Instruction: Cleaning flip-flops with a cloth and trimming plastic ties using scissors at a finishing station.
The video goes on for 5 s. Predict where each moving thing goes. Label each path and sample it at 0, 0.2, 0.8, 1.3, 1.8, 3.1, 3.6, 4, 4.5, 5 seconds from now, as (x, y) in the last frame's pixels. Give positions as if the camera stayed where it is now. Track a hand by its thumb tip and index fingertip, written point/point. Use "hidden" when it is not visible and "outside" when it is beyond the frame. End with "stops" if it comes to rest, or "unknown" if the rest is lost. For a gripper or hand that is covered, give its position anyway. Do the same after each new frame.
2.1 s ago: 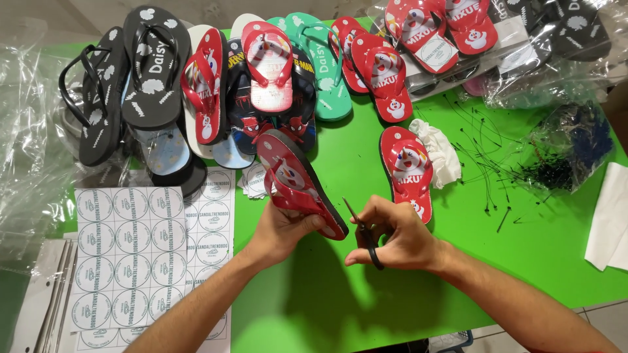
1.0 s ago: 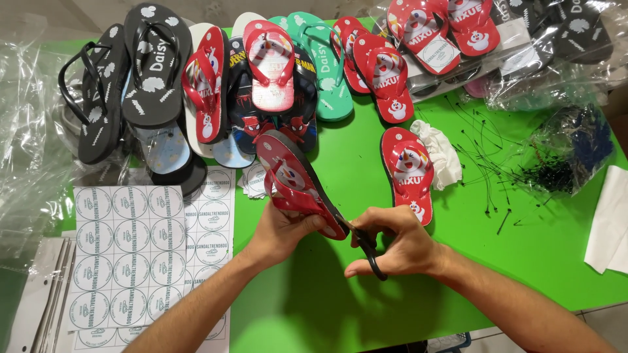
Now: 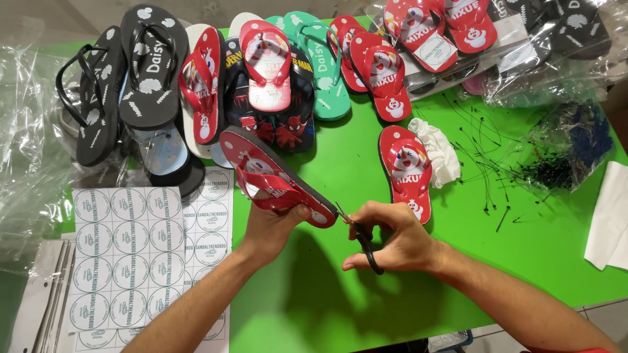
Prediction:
red Mixue flip-flop: (276, 177) (278, 183) (273, 194) (275, 193) (276, 192) (279, 193) (281, 196) (282, 194) (286, 196) (289, 197)
left hand: (310, 207)/(307, 207) (322, 218)/(315, 208) (323, 231)/(315, 213) (321, 231)/(312, 215) (318, 230)/(303, 215) (326, 237)/(320, 222) (331, 240)/(330, 231) (330, 238)/(328, 230) (331, 237)/(329, 232) (335, 234)/(332, 231)
right hand: (343, 266)/(349, 232) (341, 265)/(349, 234) (339, 257)/(348, 232) (344, 269)/(350, 235) (348, 268)/(356, 231) (346, 278)/(348, 241) (351, 269)/(347, 241) (354, 278)/(349, 241) (353, 269)/(352, 240) (352, 267)/(350, 242)

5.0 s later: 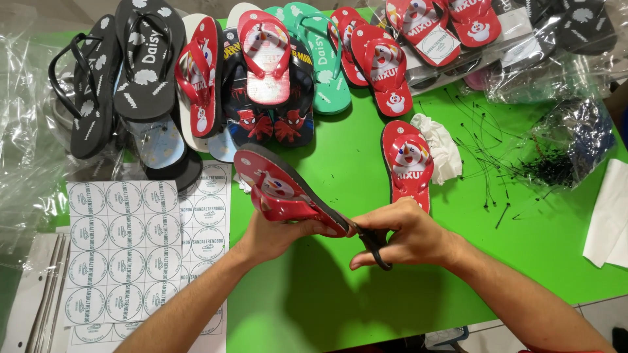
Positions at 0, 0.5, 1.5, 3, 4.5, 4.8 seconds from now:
left hand: (335, 230)/(331, 226) (336, 233)/(331, 227) (344, 241)/(336, 232) stops

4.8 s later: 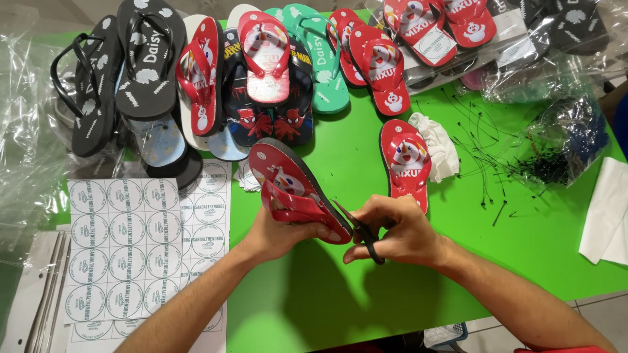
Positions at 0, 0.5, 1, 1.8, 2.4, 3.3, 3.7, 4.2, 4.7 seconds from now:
red Mixue flip-flop: (297, 192) (299, 194) (296, 194) (287, 185) (285, 188) (286, 189) stops
left hand: (344, 240)/(335, 230) (342, 239)/(334, 227) (341, 239)/(334, 229) (326, 224)/(317, 220) (335, 231)/(328, 226) stops
right hand: (343, 256)/(351, 224) (339, 264)/(346, 228) (342, 266)/(348, 227) (350, 266)/(355, 226) (346, 260)/(350, 230) (346, 260)/(350, 231) (351, 271)/(355, 233) (347, 261)/(353, 229) (350, 268)/(355, 234)

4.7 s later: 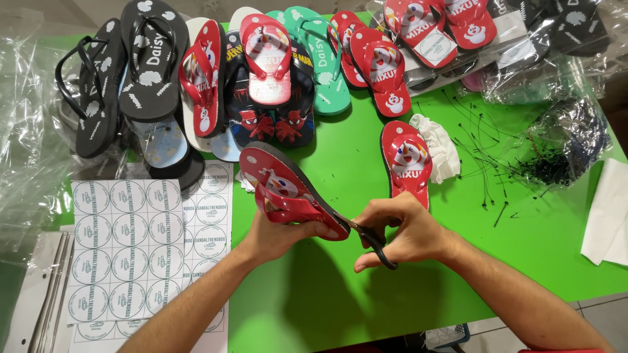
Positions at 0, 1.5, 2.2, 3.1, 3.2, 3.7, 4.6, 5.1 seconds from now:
red Mixue flip-flop: (292, 191) (280, 195) stops
black-handled scissors: (368, 236) (352, 248) (352, 246) (352, 245) (353, 240) (358, 244) (358, 243) (353, 247)
left hand: (337, 232)/(330, 227) (330, 238)/(324, 220) (331, 240)/(322, 224) (325, 237)/(318, 218) (325, 235)/(319, 214) (316, 231)/(311, 211) (318, 233)/(313, 210) (321, 236)/(316, 213)
right hand: (351, 268)/(357, 234) (328, 268)/(339, 240) (330, 253)/(344, 240) (330, 256)/(346, 241) (333, 251)/(347, 241) (334, 273)/(348, 243) (332, 274)/(347, 246) (331, 269)/(346, 247)

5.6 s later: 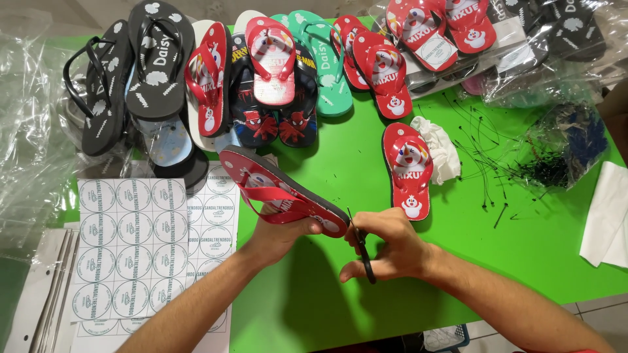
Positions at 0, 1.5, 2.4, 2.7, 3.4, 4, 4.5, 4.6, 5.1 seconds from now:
red Mixue flip-flop: (283, 192) (281, 189) (285, 189) (286, 189) (295, 185) (335, 202) (339, 195) (333, 181) (307, 198)
black-handled scissors: (360, 244) (367, 237) (366, 237) (363, 241) (376, 227) (402, 184) (419, 172) (414, 172) (380, 208)
left hand: (330, 232)/(322, 211) (325, 228)/(317, 205) (327, 228)/(320, 207) (332, 230)/(325, 209) (332, 221)/(324, 210) (333, 244)/(344, 209) (305, 232)/(335, 192) (298, 237)/(320, 190) (337, 216)/(337, 212)
right hand: (337, 276)/(350, 245) (343, 259)/(356, 239) (344, 261)/(356, 240) (341, 275)/(352, 246) (349, 260)/(358, 231) (375, 201)/(379, 183) (391, 177)/(407, 153) (377, 187)/(395, 153) (351, 227)/(362, 186)

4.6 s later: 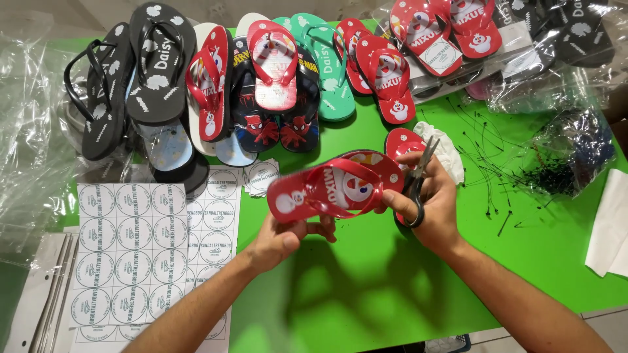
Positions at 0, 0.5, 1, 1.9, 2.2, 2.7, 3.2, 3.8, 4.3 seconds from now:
red Mixue flip-flop: (334, 188) (307, 205) (293, 186) (280, 197) (279, 208) (277, 205) (280, 203) stops
black-handled scissors: (416, 180) (381, 216) (377, 211) (368, 217) (367, 217) (364, 220) (356, 227) (362, 219) (356, 229)
left hand: (297, 245)/(320, 197) (338, 224)/(337, 219) (314, 198)/(309, 223) (333, 211)/(323, 192) (335, 231)/(325, 197) (337, 235)/(324, 198) (336, 233)/(319, 196) (337, 230)/(315, 194) (338, 230)/(312, 196)
right hand: (379, 196)/(396, 160) (351, 235)/(363, 193) (351, 232)/(377, 201) (348, 245)/(364, 203) (353, 237)/(377, 226) (345, 255)/(356, 211) (346, 243)/(345, 212) (348, 232)/(346, 208) (345, 238)/(349, 215)

